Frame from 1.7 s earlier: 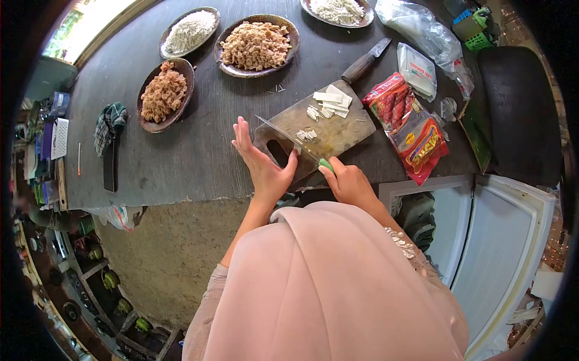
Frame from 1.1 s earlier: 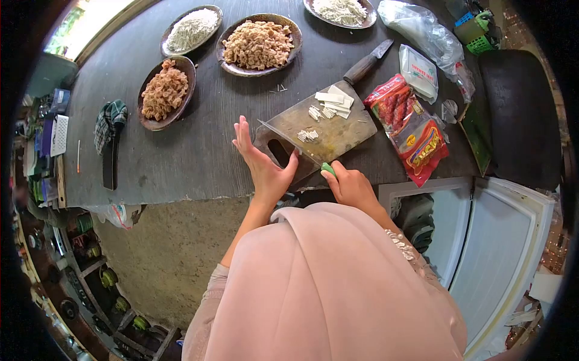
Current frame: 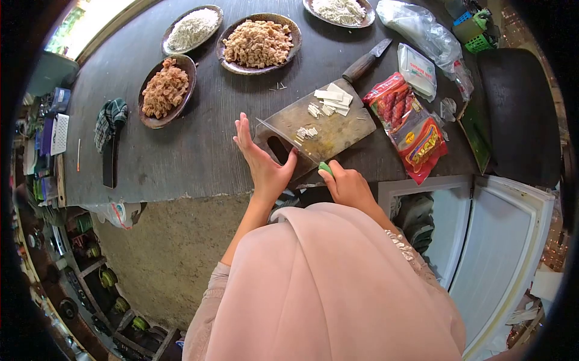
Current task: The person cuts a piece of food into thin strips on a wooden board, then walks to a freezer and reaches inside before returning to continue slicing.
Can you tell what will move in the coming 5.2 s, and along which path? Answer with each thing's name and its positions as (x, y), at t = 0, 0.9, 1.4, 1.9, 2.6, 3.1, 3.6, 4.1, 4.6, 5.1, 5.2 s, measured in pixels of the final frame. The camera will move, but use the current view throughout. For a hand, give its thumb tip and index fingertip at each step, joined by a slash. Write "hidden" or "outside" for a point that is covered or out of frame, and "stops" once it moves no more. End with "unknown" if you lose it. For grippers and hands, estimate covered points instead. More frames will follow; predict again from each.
green-handled knife: (299, 147) (300, 144) (301, 147) (300, 149) (301, 152) (300, 153) (301, 154) (303, 149) (323, 154) (326, 156) (325, 151)
right hand: (320, 172)/(332, 174) (320, 168)/(331, 170) (322, 168)/(333, 171) (321, 168)/(331, 171) (325, 171)/(336, 175) (324, 172)/(335, 174) (324, 172)/(335, 177) (327, 171)/(336, 176) (339, 176)/(348, 168) (340, 177)/(350, 169) (344, 174)/(352, 167)

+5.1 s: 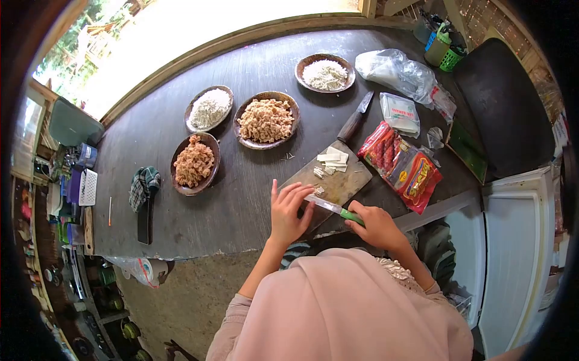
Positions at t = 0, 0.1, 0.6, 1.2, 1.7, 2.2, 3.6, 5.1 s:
green-handled knife: (332, 208) (331, 203) (357, 171) (360, 162) (360, 160) (363, 164) (335, 194) (320, 189)
rectangular white food slice: hidden hidden hidden hidden (326, 158) (311, 151) (304, 193) (306, 189)
left hand: (311, 201)/(312, 191) (299, 196)/(299, 187) (312, 186)/(309, 176) (325, 160)/(325, 149) (327, 162)/(326, 152) (309, 155)/(305, 152) (306, 198)/(299, 178) (306, 187)/(263, 167)
right hand: (346, 222)/(353, 214) (349, 219)/(356, 212) (372, 192)/(374, 189) (376, 183)/(377, 178) (375, 181)/(377, 175) (375, 182)/(377, 178) (353, 218)/(347, 192) (350, 206)/(329, 190)

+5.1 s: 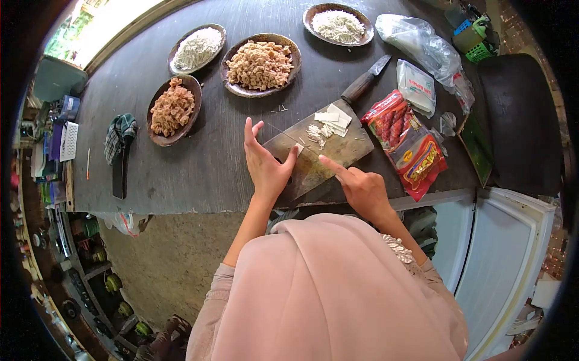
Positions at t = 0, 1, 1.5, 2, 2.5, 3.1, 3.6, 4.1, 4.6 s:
rectangular white food slice: (297, 151) (295, 151) (295, 152) (294, 152) (294, 154) (294, 156) (284, 147) (295, 146) (298, 143)
right hand: (343, 178)/(324, 156) (337, 172)/(317, 152) (336, 173)/(316, 154) (335, 173)/(316, 153) (335, 172)/(315, 153) (337, 175)/(323, 151) (323, 185)/(316, 159) (325, 186)/(322, 157) (332, 176)/(338, 174)

